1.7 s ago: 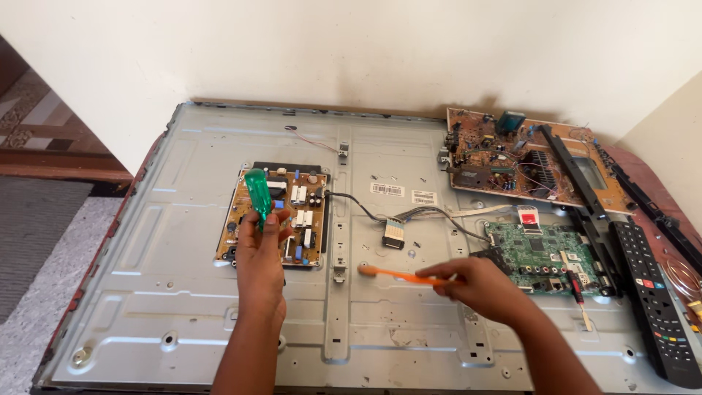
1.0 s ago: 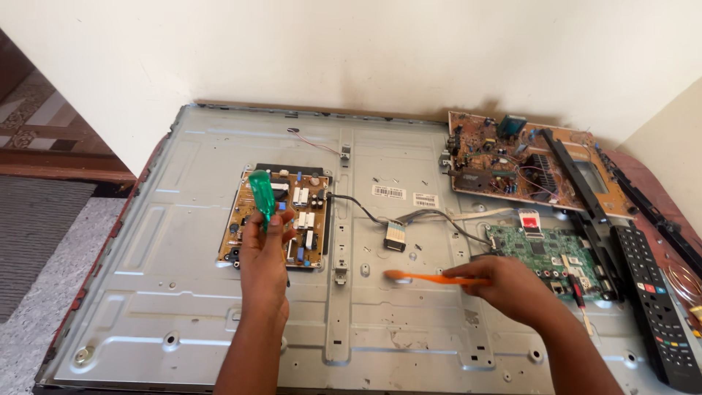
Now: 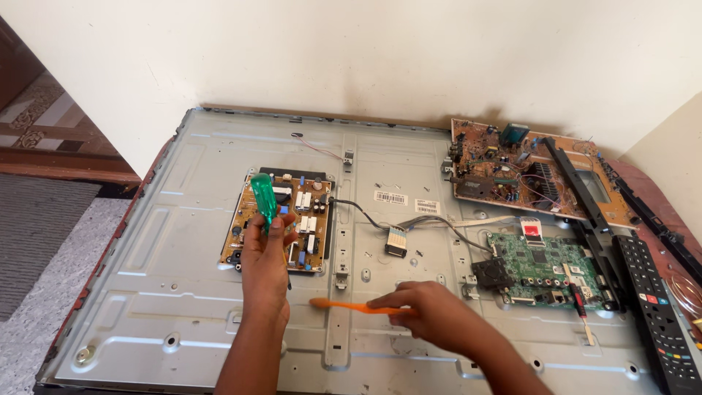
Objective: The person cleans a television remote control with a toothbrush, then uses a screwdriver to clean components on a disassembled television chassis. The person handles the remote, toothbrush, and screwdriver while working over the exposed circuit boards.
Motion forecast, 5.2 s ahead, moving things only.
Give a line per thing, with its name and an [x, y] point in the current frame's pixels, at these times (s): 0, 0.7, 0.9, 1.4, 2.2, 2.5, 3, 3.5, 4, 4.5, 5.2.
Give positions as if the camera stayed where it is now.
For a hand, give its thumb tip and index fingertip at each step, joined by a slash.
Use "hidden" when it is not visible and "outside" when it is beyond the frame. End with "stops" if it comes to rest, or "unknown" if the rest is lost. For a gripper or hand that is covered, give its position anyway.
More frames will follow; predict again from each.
orange toothbrush: [360, 308] [372, 353] [357, 312] [413, 311] [421, 305] stops
green-handled screwdriver with yellow shaft: [269, 218] [265, 219] [268, 220] [296, 220] [315, 225] [315, 227] [314, 224] [305, 222] [322, 225] stops
left hand: [277, 220]/[279, 213] [274, 220]/[273, 212] [279, 220]/[274, 211] [308, 229]/[300, 211] [322, 235]/[315, 219] [324, 236]/[318, 220] [319, 236]/[310, 210] [317, 227]/[308, 202] [317, 226]/[315, 195] [328, 231]/[316, 203] [314, 230]/[325, 198]
right hand: [392, 327]/[370, 314] [405, 343]/[382, 337] [385, 326]/[366, 314] [442, 314]/[429, 294] [324, 258]/[319, 248] [323, 258]/[320, 249] [321, 258]/[319, 247] [316, 261]/[317, 252] [322, 250]/[322, 240] [325, 244]/[323, 230] [321, 243]/[318, 223]

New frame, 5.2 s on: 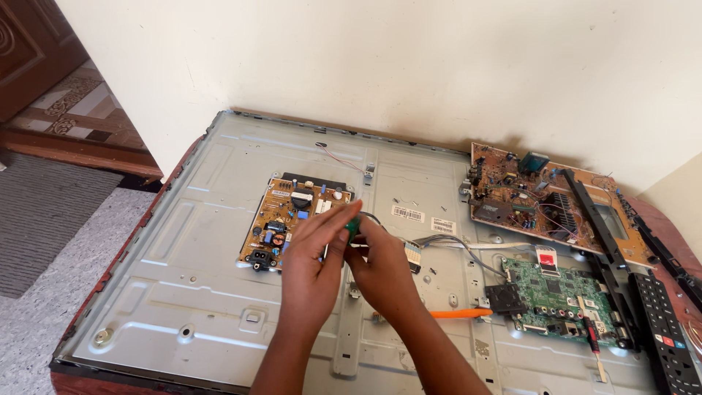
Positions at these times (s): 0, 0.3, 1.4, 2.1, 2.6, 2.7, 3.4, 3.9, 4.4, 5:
left hand: [342, 231]/[356, 201] [351, 235]/[350, 209] [356, 237]/[353, 209] [340, 226]/[346, 201] [350, 236]/[349, 214] [357, 238]/[354, 219] [342, 232]/[350, 208] [333, 228]/[343, 197] [350, 235]/[356, 213] [345, 231]/[352, 203]
right hand: [344, 245]/[343, 226] [338, 243]/[343, 217] [343, 240]/[353, 219] [346, 236]/[356, 213] [340, 245]/[347, 222] [342, 247]/[349, 227] [343, 238]/[351, 208] [339, 244]/[346, 221] [344, 247]/[342, 205] [347, 247]/[349, 219]

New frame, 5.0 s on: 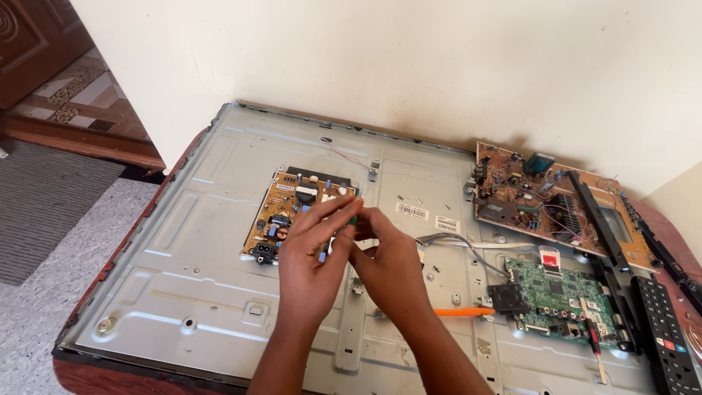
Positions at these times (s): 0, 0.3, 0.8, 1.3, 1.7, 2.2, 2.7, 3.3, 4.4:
green-handled screwdriver with yellow shaft: [352, 222] [347, 235] [360, 231] [350, 225] [336, 226] [323, 225] [339, 236] [320, 232] [279, 237]
left hand: [350, 228]/[358, 199] [361, 236]/[364, 209] [358, 241]/[369, 206] [351, 231]/[355, 198] [342, 227]/[341, 194] [325, 223]/[323, 184] [359, 244]/[352, 215] [344, 232]/[328, 211] [274, 215]/[257, 203]
right hand: [350, 244]/[353, 216] [352, 248]/[349, 224] [354, 245]/[352, 224] [348, 248]/[348, 223] [501, 173]/[471, 131] [359, 282]/[339, 274] [345, 261]/[352, 237] [349, 252]/[344, 229] [424, 283]/[422, 281]

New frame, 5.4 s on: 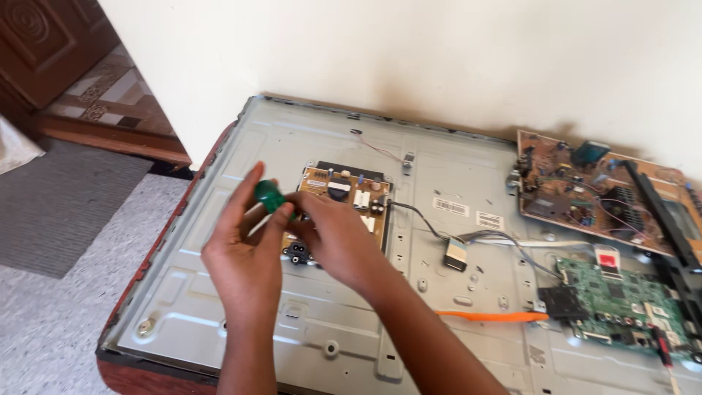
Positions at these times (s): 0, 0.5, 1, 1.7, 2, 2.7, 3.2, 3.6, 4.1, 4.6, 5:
green-handled screwdriver with yellow shaft: [275, 204] [300, 208] [301, 207] [301, 206] [291, 206] [308, 207] [308, 204] [296, 215] [315, 208] [305, 206] [292, 211]
left hand: [289, 206]/[261, 164] [305, 207]/[286, 165] [308, 207]/[292, 165] [308, 208]/[291, 174] [306, 203]/[287, 170] [312, 201]/[302, 177] [301, 196]/[306, 171] [301, 199]/[274, 184] [311, 203]/[305, 174] [315, 206]/[306, 180] [311, 203]/[303, 174]
right hand: [290, 223]/[285, 202] [308, 230]/[307, 212] [308, 229]/[309, 212] [306, 230]/[308, 212] [305, 231]/[305, 220] [308, 226]/[307, 214] [305, 219]/[312, 208] [294, 228]/[296, 203] [298, 222]/[305, 195] [297, 224]/[299, 191] [298, 220]/[297, 182]

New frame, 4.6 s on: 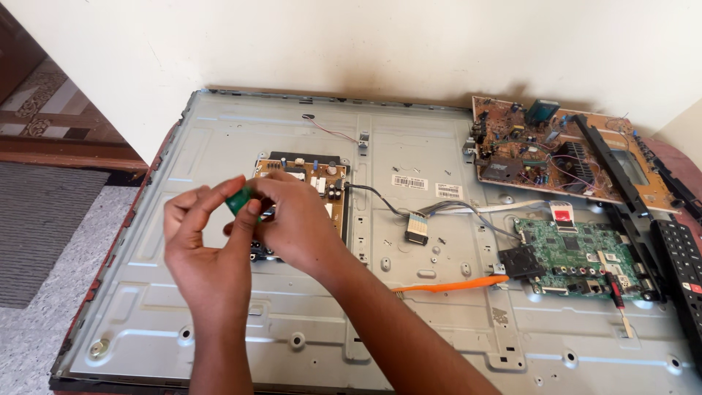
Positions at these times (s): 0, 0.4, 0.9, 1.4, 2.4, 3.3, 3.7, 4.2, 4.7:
green-handled screwdriver with yellow shaft: [245, 204] [230, 211] [239, 201] [240, 199] [226, 200] [235, 213] [201, 211] [144, 230] [141, 238]
left hand: [254, 203]/[239, 177] [248, 200]/[235, 171] [248, 200]/[236, 175] [241, 203]/[227, 170] [234, 198]/[210, 166] [247, 223]/[238, 198] [212, 204]/[192, 184] [136, 222]/[119, 206] [126, 229]/[110, 216]
right hand: [242, 223]/[238, 190] [239, 220]/[234, 181] [240, 219]/[238, 185] [243, 215]/[233, 185] [238, 214]/[236, 187] [255, 213]/[220, 179] [279, 205]/[265, 206] [280, 233]/[273, 228] [274, 274]/[270, 273]

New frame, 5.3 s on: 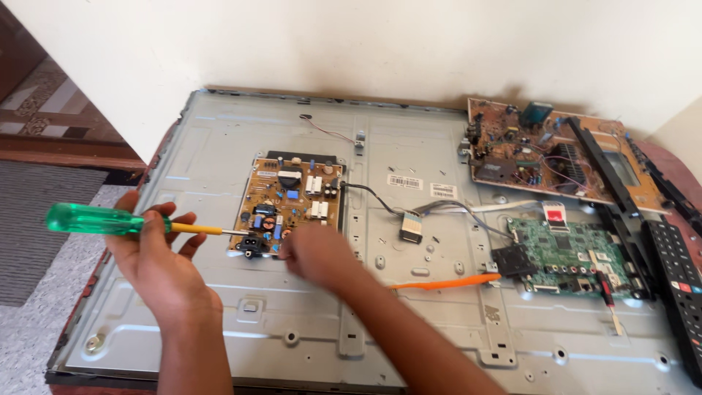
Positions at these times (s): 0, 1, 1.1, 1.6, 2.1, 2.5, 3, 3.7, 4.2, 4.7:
green-handled screwdriver with yellow shaft: [151, 225] [183, 218] [183, 216] [206, 206] [208, 209] [209, 210] [208, 208] [193, 210] [183, 214] [203, 216]
left hand: [150, 217]/[133, 197] [188, 210]/[162, 186] [193, 209]/[165, 182] [222, 205]/[190, 170] [205, 204]/[173, 165] [207, 206]/[181, 170] [204, 207]/[180, 171] [187, 205]/[162, 171] [179, 207]/[151, 174] [198, 206]/[171, 174]
right hand: [292, 263]/[288, 260] [436, 251]/[432, 250] [420, 231]/[420, 229] [224, 227]/[215, 204] [223, 231]/[227, 225] [224, 231]/[228, 225] [224, 230]/[230, 226] [316, 375]/[327, 351] [371, 364]/[378, 349] [270, 262]/[260, 224]

